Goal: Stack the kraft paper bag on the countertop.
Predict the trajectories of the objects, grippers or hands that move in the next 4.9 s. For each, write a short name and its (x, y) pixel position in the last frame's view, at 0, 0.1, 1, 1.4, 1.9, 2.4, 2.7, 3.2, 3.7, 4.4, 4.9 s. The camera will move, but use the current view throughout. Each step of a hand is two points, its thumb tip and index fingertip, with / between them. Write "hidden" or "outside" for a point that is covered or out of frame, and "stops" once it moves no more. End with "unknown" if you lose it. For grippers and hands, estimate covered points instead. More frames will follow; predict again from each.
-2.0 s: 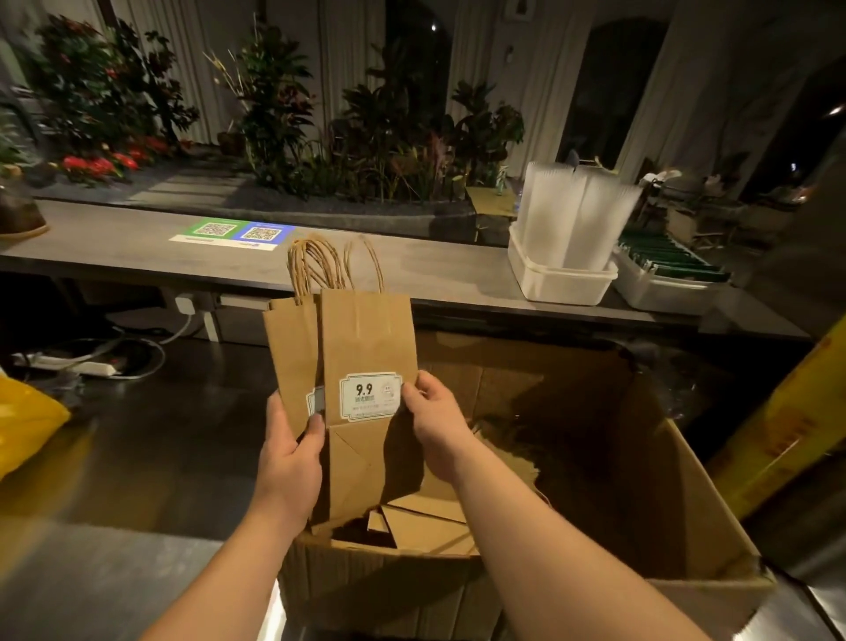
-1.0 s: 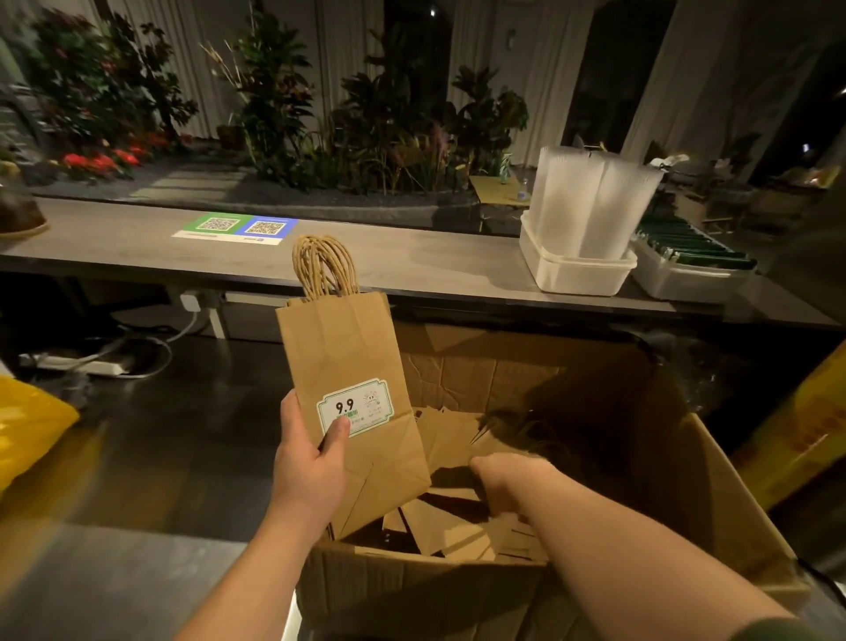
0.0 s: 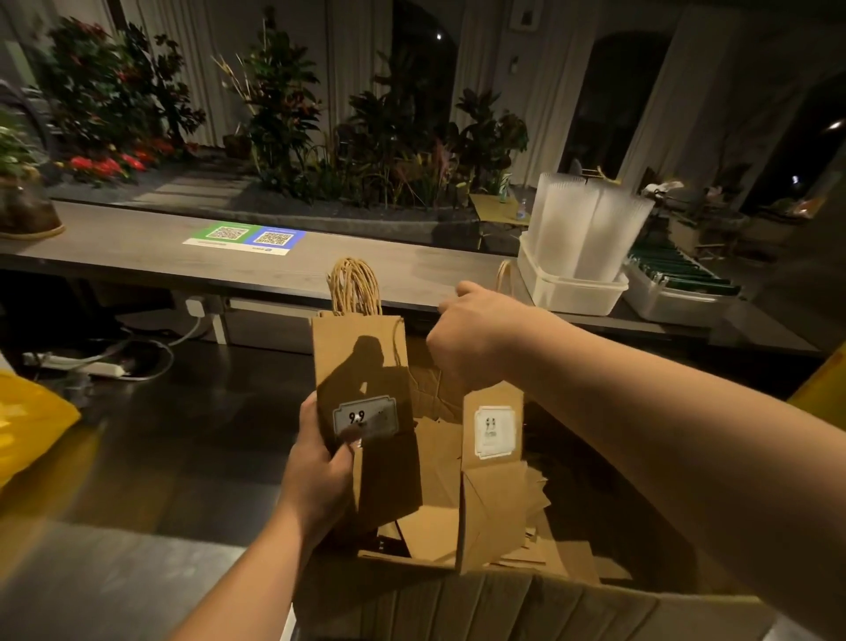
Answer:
stack of narrow kraft paper bags: (365, 418) (367, 417) (362, 413) (361, 411) (364, 417) (363, 418) (329, 399) (319, 411) (362, 417) stops
narrow kraft paper bag: (493, 449) (455, 439) (366, 412) (365, 410) (367, 416) (367, 416) hidden hidden hidden hidden hidden
narrow kraft paper bag: hidden hidden (480, 485) (460, 504) (513, 449) (494, 419) (402, 436) (387, 430) (368, 417) stops
narrow kraft paper bag: hidden hidden hidden hidden hidden hidden hidden hidden (475, 492) (481, 469) (499, 445)
left hand: (361, 433)/(339, 383) (360, 425)/(339, 380) (349, 419)/(329, 388) (349, 419)/(329, 391) (350, 423)/(335, 395) (350, 422)/(319, 388) (346, 437)/(338, 391) (364, 424)/(334, 387) (355, 425)/(313, 388) (353, 424)/(320, 389) (355, 425)/(328, 388)
right hand: (449, 366)/(446, 356) (418, 369)/(419, 361) (488, 465)/(478, 424) (511, 510)/(466, 466) (511, 418)/(506, 409) (432, 394)/(436, 389) (358, 432)/(339, 389) (349, 414)/(309, 375) (492, 500)/(470, 446) (506, 450)/(489, 437) (505, 438)/(486, 415)

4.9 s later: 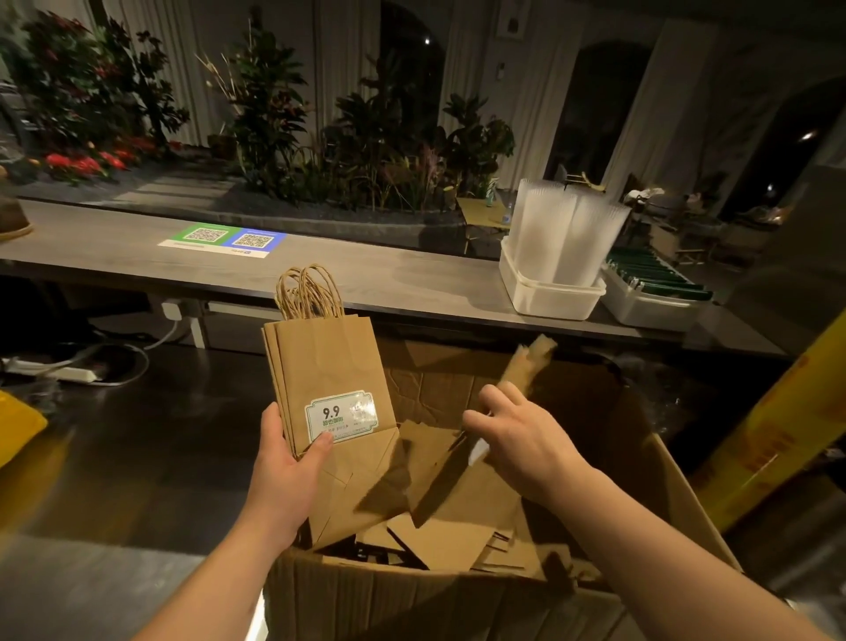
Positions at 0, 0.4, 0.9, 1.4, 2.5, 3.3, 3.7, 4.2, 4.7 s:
stack of narrow kraft paper bags: (337, 426) (298, 399) (301, 410) (300, 342) (408, 270) (443, 267) (447, 268) (450, 274) (450, 274)
narrow kraft paper bag: (476, 449) (358, 405) (362, 421) (300, 342) (408, 269) (443, 265) (447, 265) stops
left hand: (330, 431)/(303, 393) (334, 437)/(314, 397) (311, 415)/(311, 391) (272, 369)/(235, 327) (388, 290)/(355, 253) (430, 281)/(415, 276) (433, 262)/(422, 264) (414, 302)/(416, 302) (394, 444)/(401, 442)
right hand: (482, 443)/(463, 419) (342, 470)/(310, 430) (362, 422)/(375, 416) (306, 370)/(337, 330) (416, 318)/(433, 278) (460, 285)/(473, 280) (466, 281)/(485, 277) (459, 387)/(467, 374) (443, 567)/(423, 497)

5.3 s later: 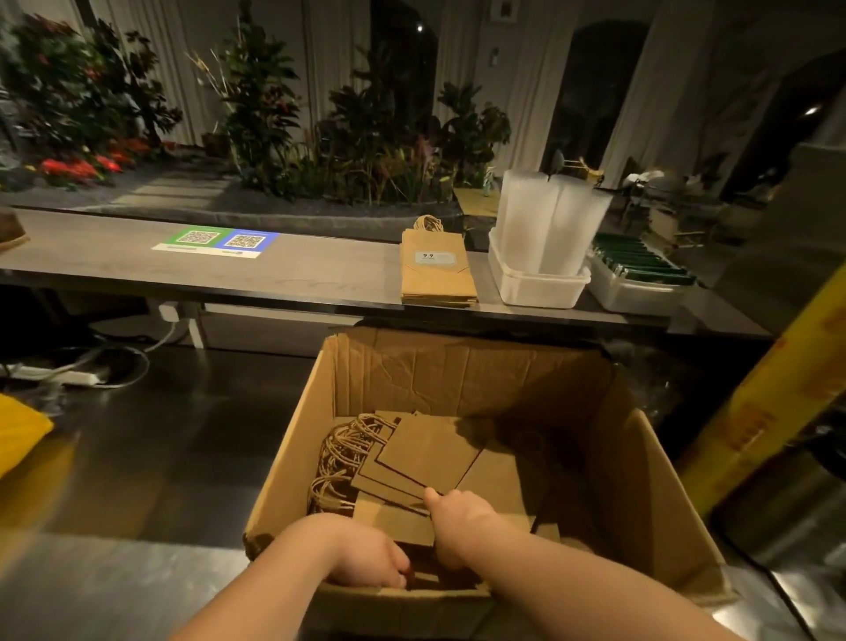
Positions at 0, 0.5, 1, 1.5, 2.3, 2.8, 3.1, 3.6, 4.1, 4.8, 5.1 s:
narrow kraft paper bag: hidden hidden (357, 478) (340, 476) (308, 479) (328, 464) (315, 459) (301, 461) (317, 477) (311, 459) (294, 451)
narrow kraft paper bag: hidden hidden (463, 592) (431, 552) (370, 492) (337, 469) (324, 464) (312, 467) hidden hidden hidden
narrow kraft paper bag: hidden hidden hidden hidden hidden (437, 594) (404, 572) (430, 570) (382, 481) (316, 460) (299, 453)
large cardboard box: (482, 476) (472, 558) (477, 567) stops
left hand: (407, 581)/(408, 593) outside (358, 478)/(356, 449) (332, 484)/(321, 447) (333, 457)/(340, 435) (333, 476)/(306, 431) (322, 473)/(290, 432) (313, 475)/(276, 439) (351, 478)/(336, 436) (304, 470)/(275, 428) (288, 469)/(248, 430)
right hand: (443, 547)/(423, 486) (414, 581)/(408, 548) (414, 507)/(427, 489) (446, 596)/(438, 541) (396, 481)/(398, 467) (400, 562)/(422, 509) (434, 614)/(419, 570) (473, 532)/(464, 536) (402, 497)/(404, 475) (414, 620)/(417, 528) (436, 589)/(426, 571)

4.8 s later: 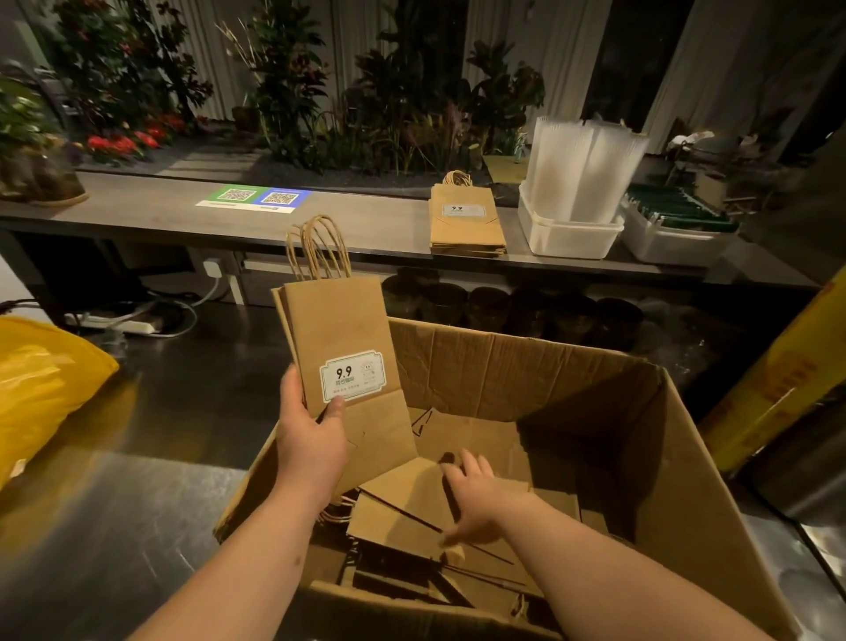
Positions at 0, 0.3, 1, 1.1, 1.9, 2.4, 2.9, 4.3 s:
narrow kraft paper bag: (346, 385) (331, 378) (358, 394) (358, 396) (340, 386) (353, 388) (398, 408) (288, 329)
narrow kraft paper bag: (430, 502) (419, 491) (420, 412) (409, 417) (332, 389) (344, 392) hidden hidden
narrow kraft paper bag: hidden hidden (443, 548) (443, 548) (420, 508) (474, 433) (401, 411) (281, 329)
left hand: (340, 394)/(314, 355) (327, 392)/(290, 357) (375, 402)/(361, 354) (374, 395)/(366, 360) (328, 389)/(306, 359) (332, 389)/(319, 356) (385, 398)/(368, 361) (258, 349)/(230, 310)
right hand: (440, 536)/(443, 461) (461, 511)/(451, 497) (441, 413)/(438, 403) (429, 417)/(434, 404) (457, 547)/(435, 518) (488, 411)/(470, 407) (429, 395)/(440, 373) (324, 345)/(318, 328)

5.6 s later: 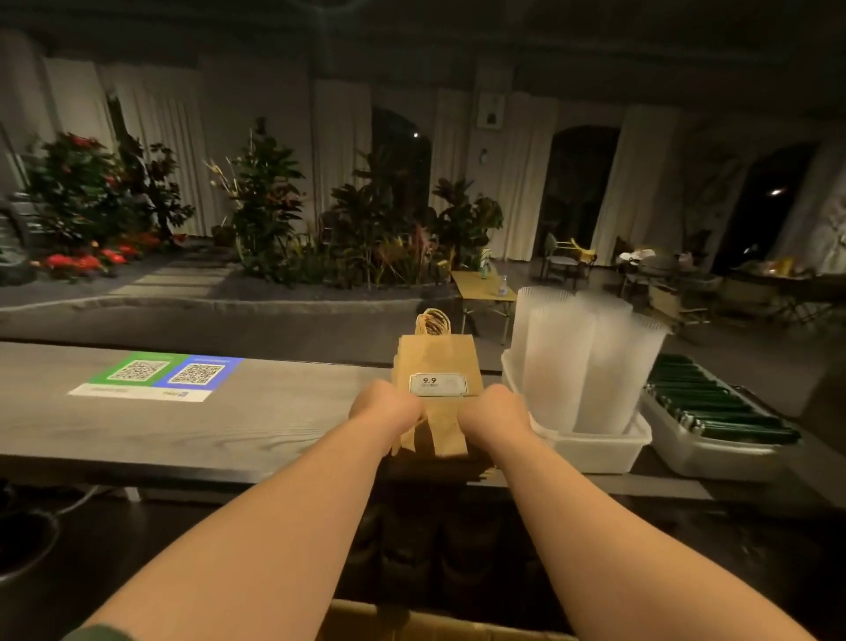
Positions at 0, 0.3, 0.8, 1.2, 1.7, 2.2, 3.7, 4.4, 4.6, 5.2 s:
narrow kraft paper bag: (438, 390) (433, 398) (438, 408) stops
wide kraft paper bag: hidden hidden outside outside outside outside (351, 600) outside outside (314, 636)
left hand: (417, 410)/(403, 409) (411, 409)/(399, 411) outside outside outside outside outside outside outside outside
right hand: (474, 411)/(475, 413) (462, 417)/(470, 415) outside outside outside outside outside outside outside outside

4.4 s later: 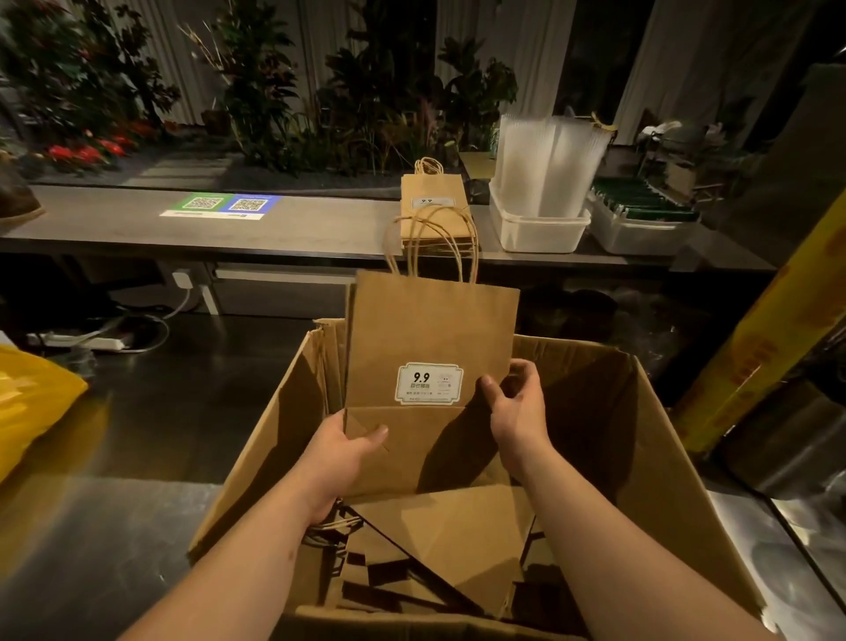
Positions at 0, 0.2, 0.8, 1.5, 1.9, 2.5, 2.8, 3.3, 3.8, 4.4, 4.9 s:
wide kraft paper bag: (426, 386) (421, 378) (360, 348) (370, 346) (357, 370) (381, 366) (364, 359) (375, 362) (359, 353) (366, 359) (369, 362)
wide kraft paper bag: (430, 386) (422, 378) (354, 348) (364, 346) hidden hidden hidden hidden hidden hidden hidden
wide kraft paper bag: (456, 535) (456, 535) (421, 499) (456, 388) (410, 401) (365, 363) (347, 355) (356, 360) (345, 352) hidden hidden
wide kraft paper bag: hidden hidden hidden (403, 528) (403, 528) (403, 528) (403, 528) (412, 479) (438, 364) (409, 391) (350, 356)
left hand: (388, 420)/(383, 405) (375, 413)/(372, 392) (334, 396)/(326, 375) (354, 406)/(352, 388) (364, 407)/(371, 385) (342, 394)/(329, 366) (330, 392)/(312, 363) (340, 393)/(323, 358) (356, 400)/(353, 371) (383, 413)/(373, 382) (335, 394)/(318, 363)
right hand: (485, 378)/(497, 364) (491, 370)/(496, 370) (455, 554)/(441, 528) (545, 375)/(530, 363) (477, 406)/(473, 391) (462, 429)/(466, 410) (445, 570)/(427, 493) (462, 470)/(446, 463) (515, 359)/(509, 345) (482, 386)/(489, 367) (434, 487)/(442, 447)

